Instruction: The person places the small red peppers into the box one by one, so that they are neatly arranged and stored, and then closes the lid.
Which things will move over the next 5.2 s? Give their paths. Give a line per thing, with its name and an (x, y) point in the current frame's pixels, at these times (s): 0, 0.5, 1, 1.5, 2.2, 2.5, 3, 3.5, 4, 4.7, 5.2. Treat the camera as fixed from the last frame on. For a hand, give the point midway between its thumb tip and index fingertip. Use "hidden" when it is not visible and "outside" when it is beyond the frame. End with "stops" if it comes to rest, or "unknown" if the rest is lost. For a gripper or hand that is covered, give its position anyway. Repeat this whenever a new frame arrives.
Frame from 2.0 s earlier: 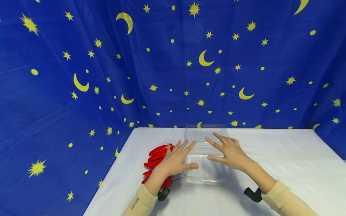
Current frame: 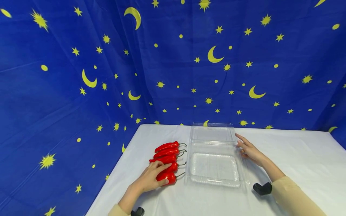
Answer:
red pepper: (164, 178) (164, 178) (165, 179) (165, 180) (164, 180) (163, 175) (167, 149) (194, 146) (212, 158) (216, 171) (216, 174)
left hand: (168, 173) (169, 176) (169, 181) (171, 181) (171, 181) (169, 174) (172, 150) (201, 147) (218, 160) (223, 173) (222, 175)

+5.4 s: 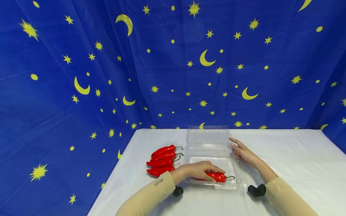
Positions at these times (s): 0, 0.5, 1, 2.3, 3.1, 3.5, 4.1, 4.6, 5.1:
red pepper: (160, 171) (160, 171) (160, 171) (160, 171) (164, 172) (164, 173) (163, 167) (166, 151) (182, 147)
left hand: (218, 178) (214, 156) (196, 136) (169, 158) (169, 172) (169, 174) (169, 168) (172, 150) (189, 147)

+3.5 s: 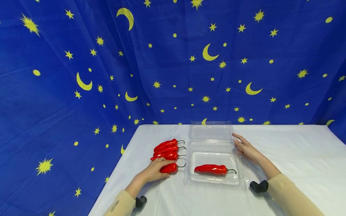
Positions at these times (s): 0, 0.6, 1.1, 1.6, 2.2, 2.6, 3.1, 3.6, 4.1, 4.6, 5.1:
red pepper: (167, 169) (166, 163) (168, 147) (184, 143) (207, 157) (213, 164) (214, 168) (214, 171) (213, 171) (211, 164) (210, 163)
left hand: (172, 170) (171, 164) (174, 146) (191, 143) (215, 159) (220, 166) (222, 171) (222, 171) (221, 171) (216, 166) (198, 143)

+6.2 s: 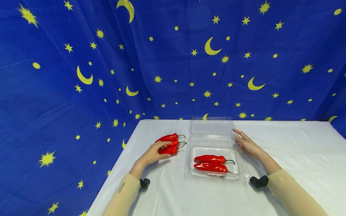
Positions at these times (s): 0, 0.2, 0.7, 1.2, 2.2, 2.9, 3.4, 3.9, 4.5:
red pepper: (167, 151) (166, 151) (167, 154) (167, 155) (185, 130) (211, 155) (211, 160) stops
left hand: (169, 150) (168, 151) (169, 155) (170, 155) (188, 130) (216, 157) (215, 162) (214, 158) (187, 129)

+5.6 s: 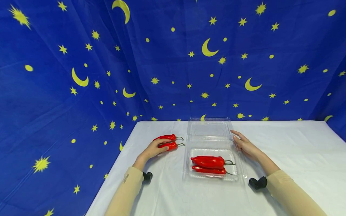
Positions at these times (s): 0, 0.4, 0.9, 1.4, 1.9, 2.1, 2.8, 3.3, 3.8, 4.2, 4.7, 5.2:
red pepper: (167, 146) (167, 147) (169, 137) (193, 129) (211, 142) (211, 147) (212, 153) (209, 154) stops
left hand: (168, 145) (170, 147) (172, 136) (196, 129) (214, 143) (215, 148) (215, 153) (213, 145) (194, 125) (176, 122) (166, 131) (167, 137)

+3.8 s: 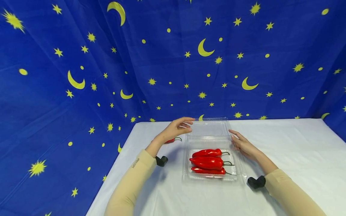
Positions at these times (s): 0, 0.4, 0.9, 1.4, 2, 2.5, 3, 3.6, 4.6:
red pepper: (167, 141) (167, 141) (167, 141) (164, 139) (165, 134) (171, 122) (187, 118) (209, 141) (210, 151)
left hand: (191, 125) (174, 122) (164, 131) (165, 138) (166, 134) (171, 121) (189, 118) (210, 141) (212, 152)

